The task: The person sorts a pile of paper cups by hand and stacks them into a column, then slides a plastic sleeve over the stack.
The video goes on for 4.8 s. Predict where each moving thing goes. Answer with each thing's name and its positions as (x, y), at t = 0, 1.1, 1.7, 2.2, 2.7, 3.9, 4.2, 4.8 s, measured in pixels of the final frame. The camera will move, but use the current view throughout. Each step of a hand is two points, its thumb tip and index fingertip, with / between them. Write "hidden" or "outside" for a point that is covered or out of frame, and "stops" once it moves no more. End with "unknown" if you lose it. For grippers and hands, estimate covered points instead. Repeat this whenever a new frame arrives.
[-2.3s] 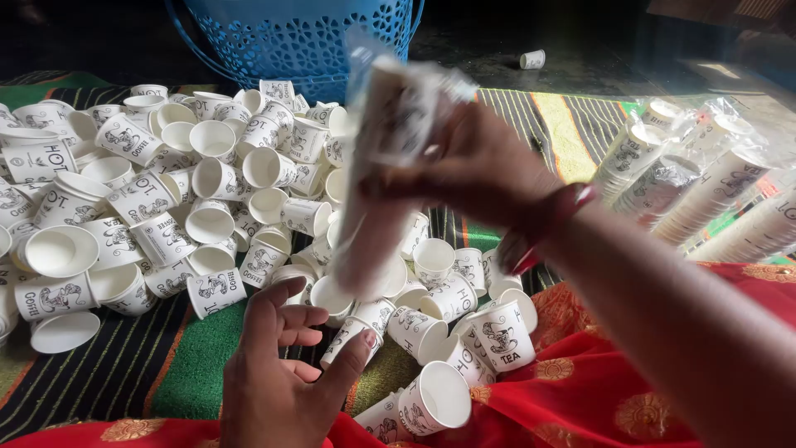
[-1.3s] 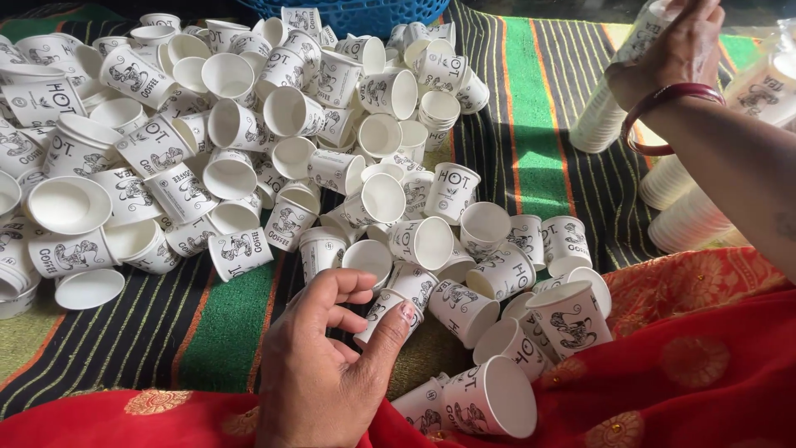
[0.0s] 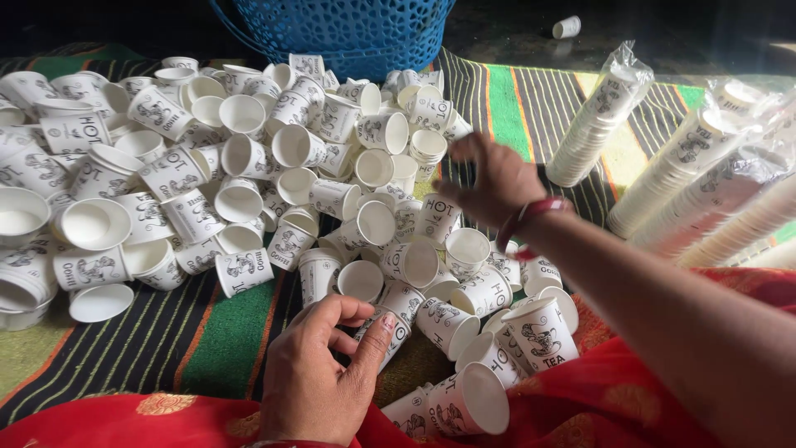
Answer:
nested bunch of printed paper cups: (437, 218) (337, 308) (331, 309) (336, 310) (322, 306) (304, 290) (299, 290) (309, 295)
white printed paper cup: (446, 327) hidden hidden hidden (385, 304) (361, 290) (353, 288) (342, 294)
left hand: (395, 318)/(368, 310) (315, 275)/(321, 279) (324, 276)/(316, 289) (333, 279)/(325, 295) (313, 274)/(298, 290) (294, 280)/(270, 270) (288, 277)/(266, 272) (292, 281)/(280, 272)
right hand: (437, 186)/(457, 149) (357, 340)/(353, 255) (395, 298)/(402, 288) (403, 312)/(421, 275) (358, 341)/(394, 260) (329, 336)/(375, 264) (322, 335)/(356, 244) (317, 346)/(346, 237)

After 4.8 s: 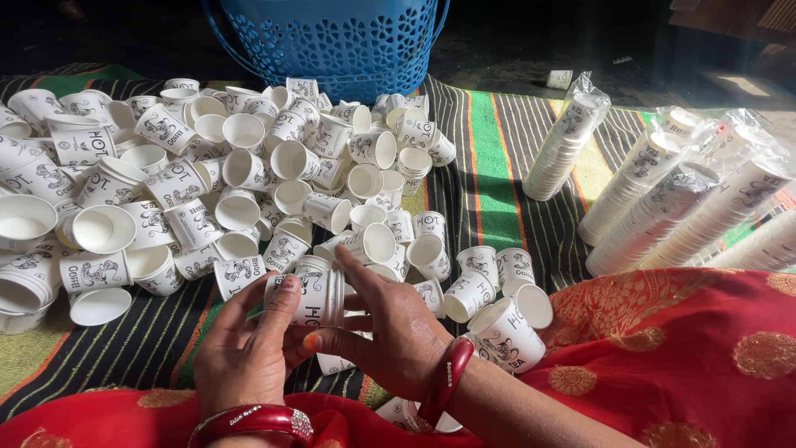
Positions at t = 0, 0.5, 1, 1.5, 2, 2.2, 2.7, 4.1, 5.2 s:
nested bunch of printed paper cups: (305, 296) (279, 297) (275, 302) (282, 303) (286, 300) (286, 299) (265, 303) (269, 300) (273, 302)
white printed paper cup: hidden hidden (377, 286) (374, 296) (354, 302) (351, 302) (347, 275) (316, 304) hidden
left hand: (287, 286)/(276, 279) (317, 286)/(273, 269) (309, 283)/(268, 275) (316, 284)/(275, 279) (324, 287)/(277, 274) (324, 292)/(278, 277) (305, 287)/(253, 276) (305, 281)/(261, 279) (303, 282)/(255, 285)
right hand: (311, 345)/(338, 245) (333, 351)/(320, 254) (379, 293)/(394, 256) (374, 313)/(383, 293) (356, 330)/(352, 304) (353, 336)/(346, 303) (351, 299)/(351, 249) (316, 332)/(324, 291) (384, 420)/(402, 352)

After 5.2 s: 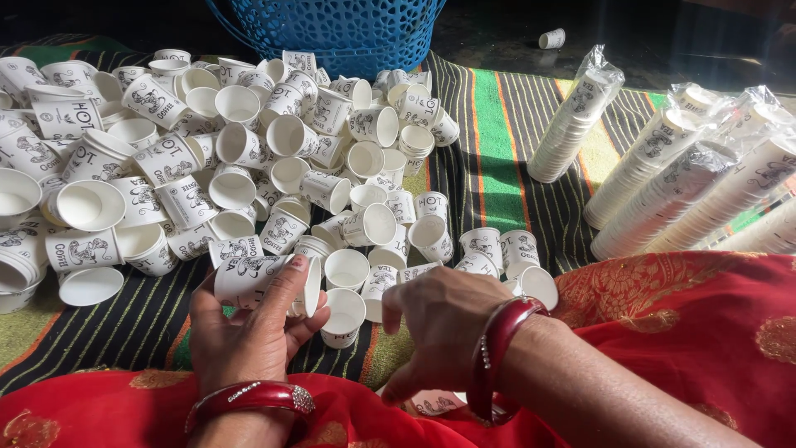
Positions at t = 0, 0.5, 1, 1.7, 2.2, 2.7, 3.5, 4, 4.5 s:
nested bunch of printed paper cups: (266, 283) (268, 282) (259, 284) (244, 289) (244, 285) (247, 283) (284, 280) (297, 279) (281, 282)
white printed paper cup: (438, 401) (405, 338) (375, 281) (349, 273) (321, 285) (332, 281) (336, 280) (341, 282) hidden
left hand: (297, 262)/(247, 265) (299, 265)/(250, 262) (294, 265)/(243, 269) (278, 265)/(224, 284) (282, 263)/(234, 279) (281, 257)/(238, 266) (305, 261)/(286, 266) (315, 266)/(293, 266) (323, 274)/(272, 267)
right hand: (380, 402)/(400, 334) (413, 371)/(386, 340) (402, 295)/(373, 245) (338, 286)/(393, 227) (326, 295)/(367, 247) (329, 291)/(374, 245) (324, 287)/(368, 250) (318, 308)/(359, 253) (351, 319)/(362, 243)

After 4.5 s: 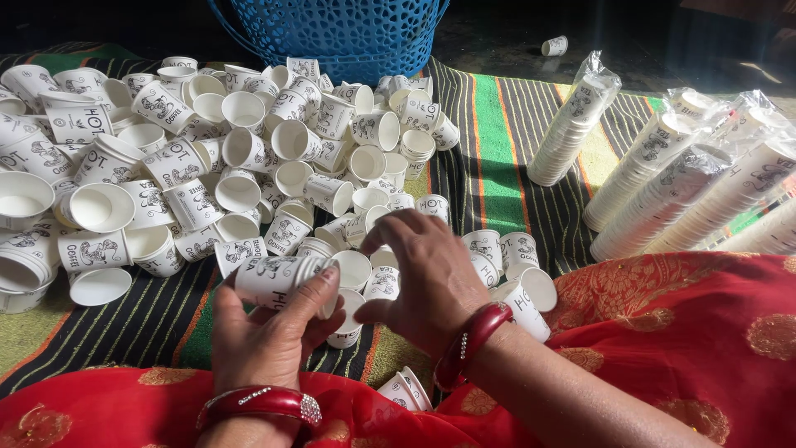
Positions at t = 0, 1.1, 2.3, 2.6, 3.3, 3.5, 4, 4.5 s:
nested bunch of printed paper cups: (286, 284) (285, 289) (267, 286) (245, 289) (245, 290) (247, 292) (250, 288) (269, 290)
white printed paper cup: hidden (415, 251) (365, 263) (361, 270) (336, 268) (328, 277) (319, 288) (324, 295)
left hand: (327, 276)/(277, 269) (328, 280)/(277, 274) (313, 275)/(255, 271) (293, 272)/(229, 283) (292, 269)/(231, 282) (292, 275)/(230, 287) (298, 272)/(230, 274) (308, 275)/(251, 276)
right hand: (355, 320)/(366, 246) (407, 302)/(427, 268) (356, 290)/(388, 227) (349, 301)/(371, 229) (343, 298)/(350, 237) (330, 312)/(345, 249) (319, 331)/(337, 263) (315, 333)/(336, 272)

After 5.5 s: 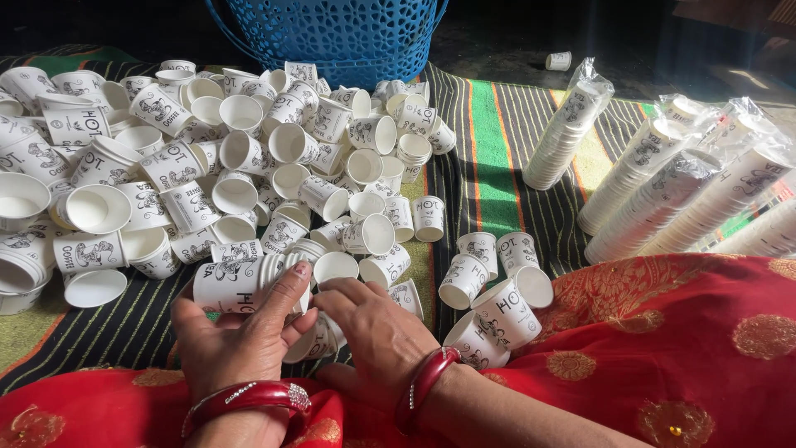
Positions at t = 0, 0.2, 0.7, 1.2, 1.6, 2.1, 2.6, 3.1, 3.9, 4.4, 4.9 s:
nested bunch of printed paper cups: (251, 285) (251, 286) (241, 287) (223, 289) (240, 287) (241, 284) (269, 270) (266, 261) stops
white printed paper cup: (312, 339) (314, 349) (301, 360) (339, 282) (328, 258) (325, 266) (325, 273) hidden hidden hidden hidden
left hand: (301, 271)/(234, 274) (301, 271)/(231, 270) (287, 269)/(221, 280) (270, 266)/(193, 275) (290, 269)/(220, 277) (290, 272)/(221, 276) (307, 268)/(250, 267) (285, 257)/(245, 257) stops
right hand: (327, 375)/(321, 299) (337, 372)/(319, 318) (317, 389)/(293, 332) (331, 314)/(344, 305) (341, 270)/(352, 271) (333, 281)/(348, 291) (317, 308)/(338, 308) (351, 228)/(353, 228) (319, 256)/(327, 243) (311, 255)/(318, 235) (320, 267)/(336, 229)

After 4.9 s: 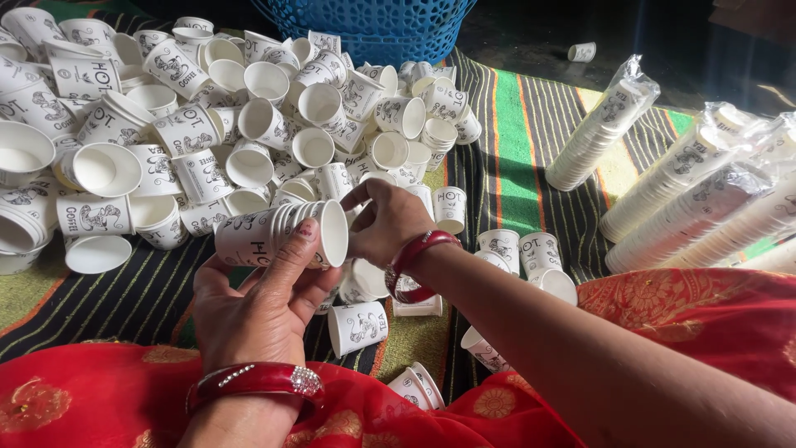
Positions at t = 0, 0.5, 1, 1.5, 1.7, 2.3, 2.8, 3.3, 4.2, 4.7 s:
nested bunch of printed paper cups: (281, 236) (272, 240) (266, 240) (297, 241) (292, 240) (290, 240) (289, 238) (288, 240) (275, 242) (270, 245)
white printed paper cup: (357, 221) (386, 223) (357, 226) (351, 239) (350, 237) hidden hidden hidden hidden hidden
white printed paper cup: hidden hidden hidden hidden hidden hidden hidden hidden (403, 228) (388, 243)
left hand: (309, 231)/(258, 230) (302, 235)/(243, 238) (304, 236)/(240, 245) (328, 244)/(274, 237) (313, 238)/(263, 237) (314, 236)/(261, 232) (312, 234)/(259, 235) (311, 236)/(257, 232) (299, 238)/(236, 240) (295, 239)/(233, 245)
right hand: (334, 248)/(352, 211) (396, 225)/(402, 222) (379, 233)/(378, 226) (344, 260)/(347, 252) (359, 241)/(366, 245) (336, 219)/(331, 197) (316, 249)/(319, 222) (323, 246)/(327, 205) (421, 227)/(439, 203) (395, 255)/(424, 229)

